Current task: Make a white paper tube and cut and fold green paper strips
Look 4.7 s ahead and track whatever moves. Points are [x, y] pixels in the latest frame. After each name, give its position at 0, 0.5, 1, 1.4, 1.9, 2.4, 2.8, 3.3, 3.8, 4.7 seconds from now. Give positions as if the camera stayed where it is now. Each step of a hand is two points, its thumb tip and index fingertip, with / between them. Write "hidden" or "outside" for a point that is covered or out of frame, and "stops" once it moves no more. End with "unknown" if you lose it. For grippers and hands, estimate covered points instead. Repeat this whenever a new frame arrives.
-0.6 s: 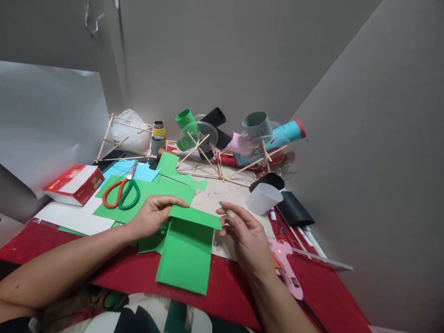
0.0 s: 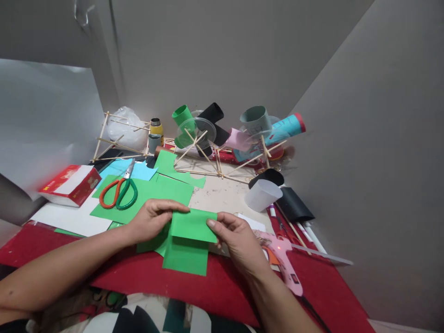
green paper strip with folded edge: [190, 237] [200, 222] [202, 226] [205, 221] [201, 211] [198, 210] [201, 210] [194, 213] stops
left hand: [174, 214]/[189, 213] [188, 220]/[195, 215] [177, 226]/[196, 223] [178, 231]/[189, 225] [185, 211]/[175, 216] [184, 210]/[170, 214] [180, 202]/[177, 195] [183, 212]/[169, 225] [186, 212]/[178, 217] [187, 212]/[187, 214]
right hand: [206, 220]/[209, 226] [211, 217]/[213, 217] [221, 210]/[223, 211] [221, 213]/[224, 211] [217, 214]/[218, 212] [216, 215]/[213, 216] [215, 215]/[216, 217] [205, 222]/[206, 224] [206, 219]/[205, 224] [207, 216]/[206, 222]

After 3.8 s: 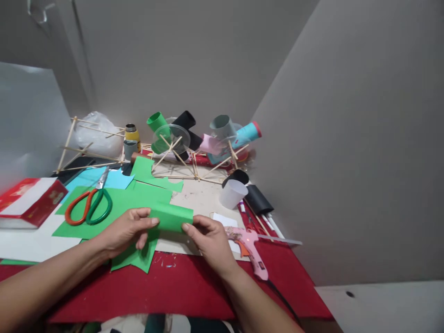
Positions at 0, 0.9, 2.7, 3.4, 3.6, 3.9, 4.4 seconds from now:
green paper strip with folded edge: [171, 219] [171, 218] [195, 200] [226, 192] [230, 194] [233, 195] [202, 239]
left hand: [163, 220]/[156, 225] [164, 220]/[166, 222] [188, 205]/[193, 200] [225, 193]/[217, 191] [225, 193]/[217, 191] [229, 193]/[220, 192] [195, 208]/[180, 226]
right hand: [182, 225]/[183, 230] [183, 222]/[184, 228] [208, 266]/[198, 264] [187, 296]/[187, 295] [183, 297]/[184, 294] [181, 305]/[188, 303] [206, 245]/[219, 210]

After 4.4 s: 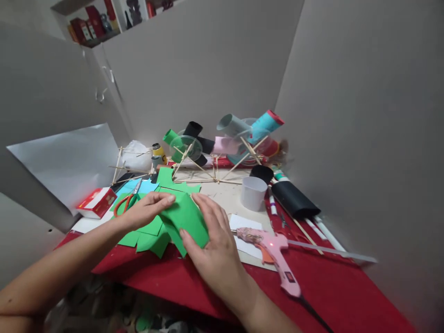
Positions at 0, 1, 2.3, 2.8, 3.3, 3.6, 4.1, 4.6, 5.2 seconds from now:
green paper strip with folded edge: [185, 221] [155, 241] [159, 236] [165, 239] [165, 237] [159, 238] [154, 239] [151, 245] [153, 247]
left hand: [177, 197]/[174, 213] [164, 224]/[167, 227] [168, 212]/[168, 225] [169, 221]/[174, 221] [168, 219]/[177, 221] [167, 218]/[171, 223] [167, 219]/[158, 231] [168, 225]/[158, 233] [170, 232]/[157, 231]
right hand: [188, 227]/[192, 196] [172, 218]/[173, 218] [180, 221]/[178, 219] [181, 222]/[182, 220] [182, 221]/[180, 217] [180, 222]/[176, 220] [176, 227]/[169, 225] [175, 229]/[170, 224] [173, 228]/[186, 243]

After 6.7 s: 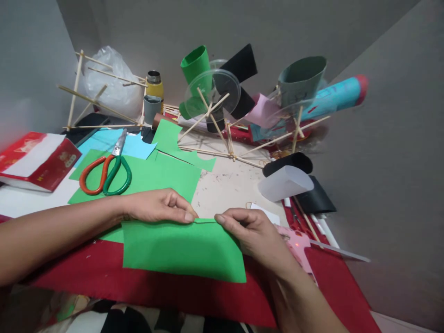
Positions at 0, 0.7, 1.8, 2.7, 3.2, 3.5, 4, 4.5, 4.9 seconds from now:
green paper strip with folded edge: [182, 249] [207, 204] [206, 268] [190, 278] [199, 278] [199, 278] [195, 272] [197, 273] [182, 253]
left hand: [199, 222]/[198, 229] [182, 175]/[183, 174] [182, 224]/[188, 222] [171, 223]/[175, 228] [167, 218]/[164, 218] [172, 199]/[172, 209] [172, 213]/[176, 218] [173, 224]/[168, 230] [172, 213]/[169, 220]
right hand: [215, 215]/[228, 236] [246, 194]/[242, 181] [210, 238]/[230, 261] [176, 234]/[203, 245] [188, 237]/[205, 250] [190, 238]/[208, 248] [184, 244]/[208, 247] [185, 236]/[206, 249] [192, 235]/[186, 233]

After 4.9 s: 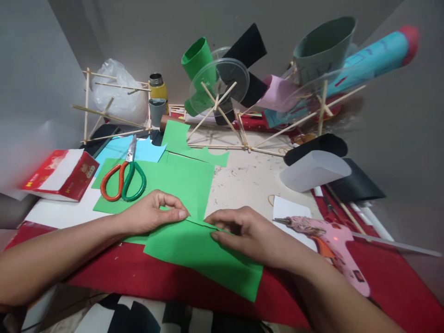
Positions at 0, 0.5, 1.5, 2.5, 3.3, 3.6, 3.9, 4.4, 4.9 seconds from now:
green paper strip with folded edge: [205, 254] [205, 260] [199, 254] [200, 255] [215, 256] [217, 265] [222, 278] [222, 288] [213, 290]
left hand: [189, 214]/[188, 221] [190, 230]/[195, 228] [190, 227]/[187, 231] [160, 234]/[176, 227] [218, 232]/[218, 215] [230, 241]/[227, 238] [247, 262]/[231, 259] [246, 267]/[233, 264] [254, 275]/[240, 270]
right hand: [213, 236]/[206, 234] [207, 229]/[201, 236] [213, 226]/[212, 239] [248, 249]/[227, 233] [246, 252]/[234, 232] [257, 253]/[244, 233] [299, 247]/[259, 247] [267, 262]/[283, 288] [266, 254]/[268, 284]

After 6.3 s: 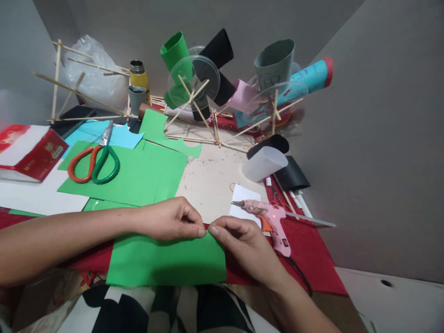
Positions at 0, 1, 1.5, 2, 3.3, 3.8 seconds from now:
green paper strip with folded edge: [168, 260] [269, 241] [183, 278] [260, 271] [167, 194] [183, 192]
left hand: [209, 234]/[195, 243] [187, 162]/[187, 171] [215, 260]/[172, 250] [199, 237]/[172, 236] [166, 204]/[164, 201] [175, 197]/[176, 195]
right hand: [208, 226]/[208, 241] [355, 254]/[340, 256] [226, 225]/[226, 232] [321, 224]/[315, 239] [333, 213]/[318, 184] unknown

